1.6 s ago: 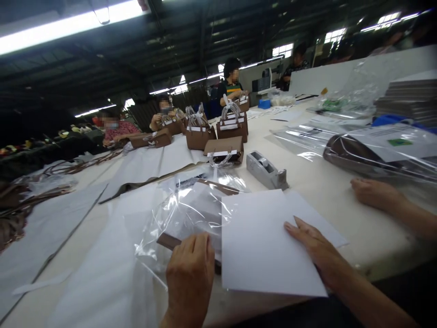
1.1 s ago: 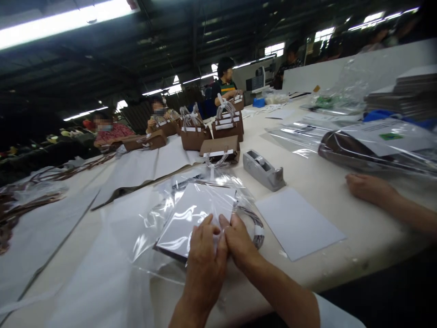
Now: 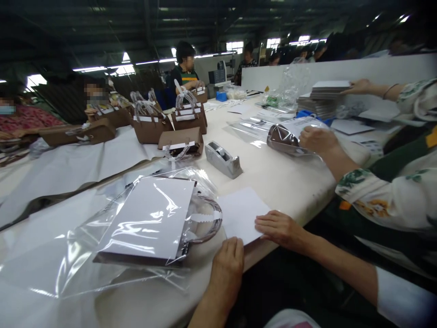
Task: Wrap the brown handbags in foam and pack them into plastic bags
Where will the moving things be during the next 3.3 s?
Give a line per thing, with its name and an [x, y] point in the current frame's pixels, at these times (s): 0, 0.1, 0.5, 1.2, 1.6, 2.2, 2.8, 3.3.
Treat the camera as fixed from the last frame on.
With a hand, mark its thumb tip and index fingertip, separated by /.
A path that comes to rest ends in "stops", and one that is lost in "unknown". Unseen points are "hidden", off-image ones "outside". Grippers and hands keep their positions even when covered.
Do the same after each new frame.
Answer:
white cardboard sheet: [242, 215] [241, 211] [257, 199] [254, 182] [242, 197] [236, 206] [236, 216] [251, 208]
left hand: [234, 250]/[243, 244] [232, 245]/[240, 243] [240, 226]/[244, 219] [248, 200]/[244, 192] [230, 228]/[226, 213] [227, 244]/[223, 227] [231, 243]/[225, 226] [249, 240]/[247, 221]
right hand: [264, 238]/[254, 231] [264, 233]/[257, 223] [261, 209]/[264, 192] [245, 227]/[240, 206] [259, 200]/[251, 198] [244, 204]/[241, 221] [238, 228]/[234, 207] [254, 195]/[253, 196]

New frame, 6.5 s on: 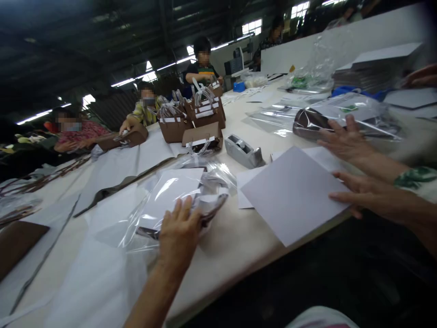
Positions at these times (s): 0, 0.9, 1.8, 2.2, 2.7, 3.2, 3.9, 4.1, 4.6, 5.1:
brown handbag in clear plastic bag: [181, 202] [168, 201] [176, 203] [175, 203] [174, 208] [180, 212] [190, 212] [167, 208] [184, 190] [206, 246]
white cardboard sheet: [171, 193] hidden hidden hidden hidden [163, 200] hidden hidden hidden hidden
white cardboard sheet: hidden [215, 212] [207, 226] [207, 222] [214, 220] [216, 213] hidden hidden hidden hidden
left hand: [197, 219]/[200, 212] [164, 210]/[167, 203] [173, 212]/[175, 202] [173, 213]/[175, 206] [171, 216]/[172, 205] [179, 228]/[182, 215] [177, 197]/[180, 200] [145, 162]/[150, 171] [70, 120]/[86, 128] [133, 169]/[140, 175]

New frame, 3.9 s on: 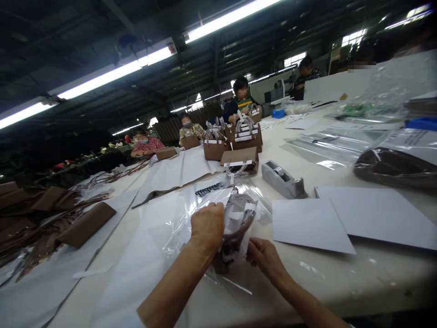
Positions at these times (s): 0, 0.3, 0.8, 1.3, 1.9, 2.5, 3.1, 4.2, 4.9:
brown handbag in clear plastic bag: [229, 228] [212, 219] [233, 207] [249, 264] [255, 227] [259, 229] [252, 248] [236, 256] [226, 270]
white cardboard sheet: hidden hidden hidden hidden hidden [297, 234] [276, 267] [264, 289] [251, 292]
left hand: [222, 211]/[223, 215] [205, 179]/[206, 186] [174, 149]/[178, 153] [198, 183]/[202, 188] [234, 292]/[231, 263] [226, 283]/[212, 258] [206, 245]/[214, 242] [201, 274]/[200, 246] [193, 275]/[196, 254]
right hand: [246, 242]/[246, 257] [235, 207]/[239, 220] [230, 134]/[238, 145] [233, 183]/[237, 177] [243, 170]/[250, 174] [241, 179]/[244, 177] [236, 196]/[235, 194] [254, 281]/[252, 269] [233, 270]/[251, 266]

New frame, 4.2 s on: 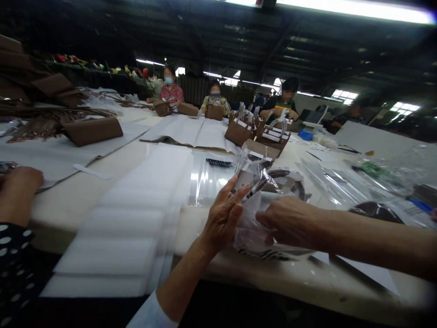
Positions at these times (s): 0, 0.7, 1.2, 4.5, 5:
white foam sheet: [126, 219] [126, 219] [126, 219] [126, 219] [148, 185]
left hand: [239, 207]/[247, 188] [232, 205]/[239, 192] unknown
right hand: [269, 234]/[268, 227] [282, 212]/[283, 220] [262, 154]/[265, 148] unknown

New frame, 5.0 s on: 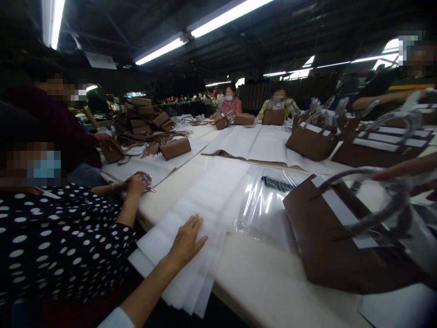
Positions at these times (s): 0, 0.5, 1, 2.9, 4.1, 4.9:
brown handbag: hidden [367, 219] outside [284, 219] [310, 296] [296, 275]
white foam sheet: [195, 214] [190, 223] [286, 258] [307, 203] [351, 222] [324, 296]
left hand: [203, 234]/[202, 219] [186, 171]/[184, 177] [337, 326]/[323, 294] [255, 172]/[254, 174] [302, 258]/[292, 228] unknown

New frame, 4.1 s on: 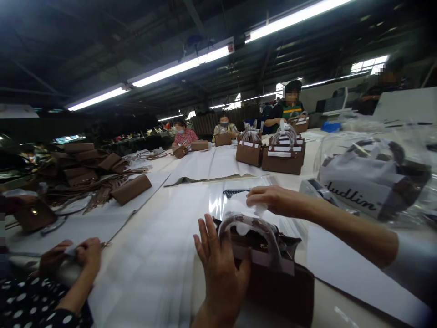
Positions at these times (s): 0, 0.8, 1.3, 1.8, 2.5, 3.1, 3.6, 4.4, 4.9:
brown handbag: [263, 278] [256, 267] [257, 255] [267, 266] [253, 256] [251, 248] [251, 248] hidden hidden
white foam sheet: [246, 208] [252, 263] [249, 229] [250, 200] [252, 195] [262, 238] [263, 239] hidden hidden
right hand: [263, 204]/[250, 212] [265, 212]/[261, 207] [262, 200]/[262, 199] [251, 205]/[251, 201] [292, 307]/[279, 275] [292, 300]/[291, 280] [293, 298]/[295, 262] [342, 212]/[336, 208] [345, 198]/[350, 201]

